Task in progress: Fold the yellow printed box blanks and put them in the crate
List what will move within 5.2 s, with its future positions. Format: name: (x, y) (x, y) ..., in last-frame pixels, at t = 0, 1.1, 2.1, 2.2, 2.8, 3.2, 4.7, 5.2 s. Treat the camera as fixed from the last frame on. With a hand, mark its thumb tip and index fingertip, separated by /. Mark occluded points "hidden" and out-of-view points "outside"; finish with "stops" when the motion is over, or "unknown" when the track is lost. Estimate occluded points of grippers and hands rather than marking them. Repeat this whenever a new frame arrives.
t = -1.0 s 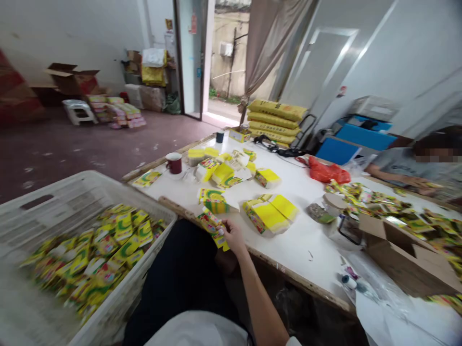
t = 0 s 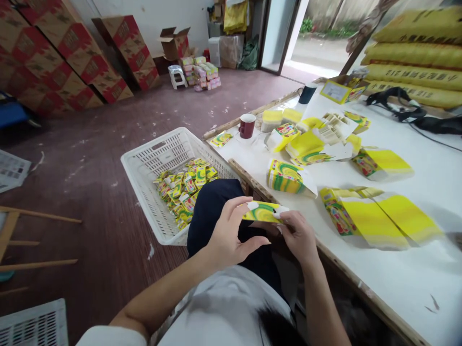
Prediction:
yellow printed box blank: (263, 212) (269, 214) (262, 181) (239, 156) hidden hidden hidden hidden
yellow printed box blank: (290, 173) (290, 173) (290, 173) (290, 173) (289, 169) (255, 187) (258, 195) (273, 196)
left hand: (270, 245)/(256, 206) (266, 228)/(270, 205) (260, 188)/(256, 171) (247, 171)/(232, 149) (263, 193)/(262, 187) (257, 183)/(265, 185) (255, 191)/(253, 192) (275, 215)/(271, 191)
right hand: (275, 221)/(276, 219) (271, 214)/(267, 199) (273, 195)/(287, 173) (286, 186)/(294, 171) (298, 179)/(300, 175) (276, 197)/(276, 195) (273, 200)/(269, 200) (279, 204)/(274, 192)

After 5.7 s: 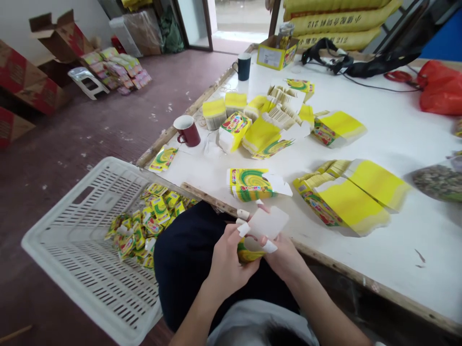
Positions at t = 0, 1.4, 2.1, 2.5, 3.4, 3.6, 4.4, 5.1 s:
yellow printed box blank: (255, 238) (241, 234) hidden hidden hidden hidden hidden hidden
yellow printed box blank: (255, 181) (255, 181) (249, 178) (250, 178) (202, 230) (199, 236) (206, 240) (212, 239)
left hand: (256, 251)/(249, 227) (244, 250)/(233, 224) (181, 218)/(140, 217) (178, 216)/(142, 217) (190, 232)/(197, 211) (189, 246)/(192, 219) (189, 243)/(198, 222) (208, 237)/(205, 219)
right hand: (258, 235)/(257, 202) (251, 245)/(248, 224) (262, 186)/(261, 181) (262, 184)/(263, 181) (233, 234)/(233, 229) (225, 244)/(230, 232) (226, 252)/(232, 238) (233, 251)/(238, 237)

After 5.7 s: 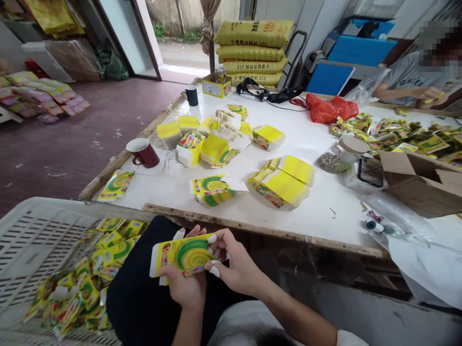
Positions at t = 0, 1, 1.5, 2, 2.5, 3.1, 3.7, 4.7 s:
yellow printed box blank: (186, 256) (188, 260) (187, 258) (184, 267) (172, 281) (161, 286) (168, 283) (179, 279)
left hand: (158, 264)/(178, 231) (152, 262)/(181, 231) (152, 257)/(181, 230) (142, 265)/(175, 233) (112, 275)/(152, 245) (107, 281)/(142, 248) (122, 274)/(150, 248) (140, 266)/(158, 242)
right hand: (203, 269)/(210, 246) (255, 218)/(259, 207) (254, 217)/(254, 206) (254, 218)/(250, 210) (253, 218)/(249, 211) (256, 207)/(251, 202) (236, 218)/(224, 224) (334, 268)/(286, 245)

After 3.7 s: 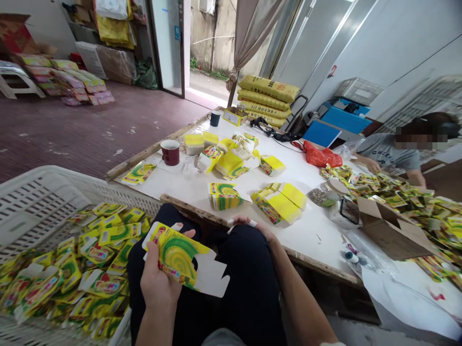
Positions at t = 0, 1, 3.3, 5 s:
yellow printed box blank: (183, 259) (191, 259) (209, 195) (195, 195)
left hand: (152, 239)/(172, 226) (165, 238)/(179, 224) (201, 190)/(204, 183) (189, 193)/(193, 192)
right hand: (246, 218)/(231, 224) (320, 259)/(283, 247) (222, 204)/(223, 191) (208, 204)/(208, 199)

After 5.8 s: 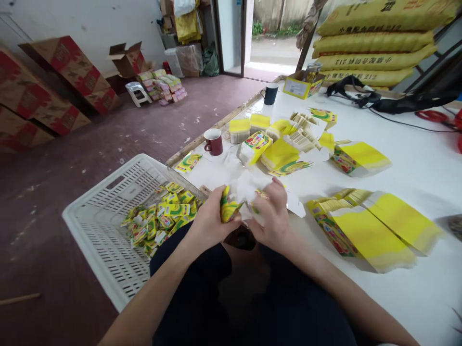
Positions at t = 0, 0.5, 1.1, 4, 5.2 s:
yellow printed box blank: (235, 202) (251, 207) (232, 206) hidden hidden
left hand: (244, 217)/(232, 188) (249, 220)/(249, 198) (236, 211)/(233, 195) (183, 204)/(177, 197) (254, 202)/(258, 180)
right hand: (246, 209)/(241, 193) (242, 196)/(230, 185) (242, 211)/(227, 193) (288, 187)/(292, 181) (258, 221)/(249, 214)

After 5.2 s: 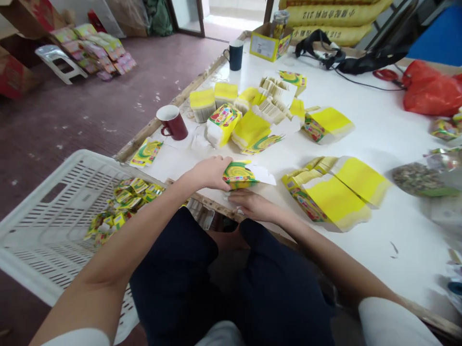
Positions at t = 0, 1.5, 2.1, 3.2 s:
yellow printed box blank: (244, 173) (228, 158) (153, 216) (163, 222)
left hand: (228, 189)/(231, 165) (209, 183)/(196, 164) (138, 219)/(144, 196) (137, 219)/(180, 208)
right hand: (236, 208)/(226, 203) (249, 167)/(253, 161) (201, 210)/(199, 204) (200, 236)/(195, 221)

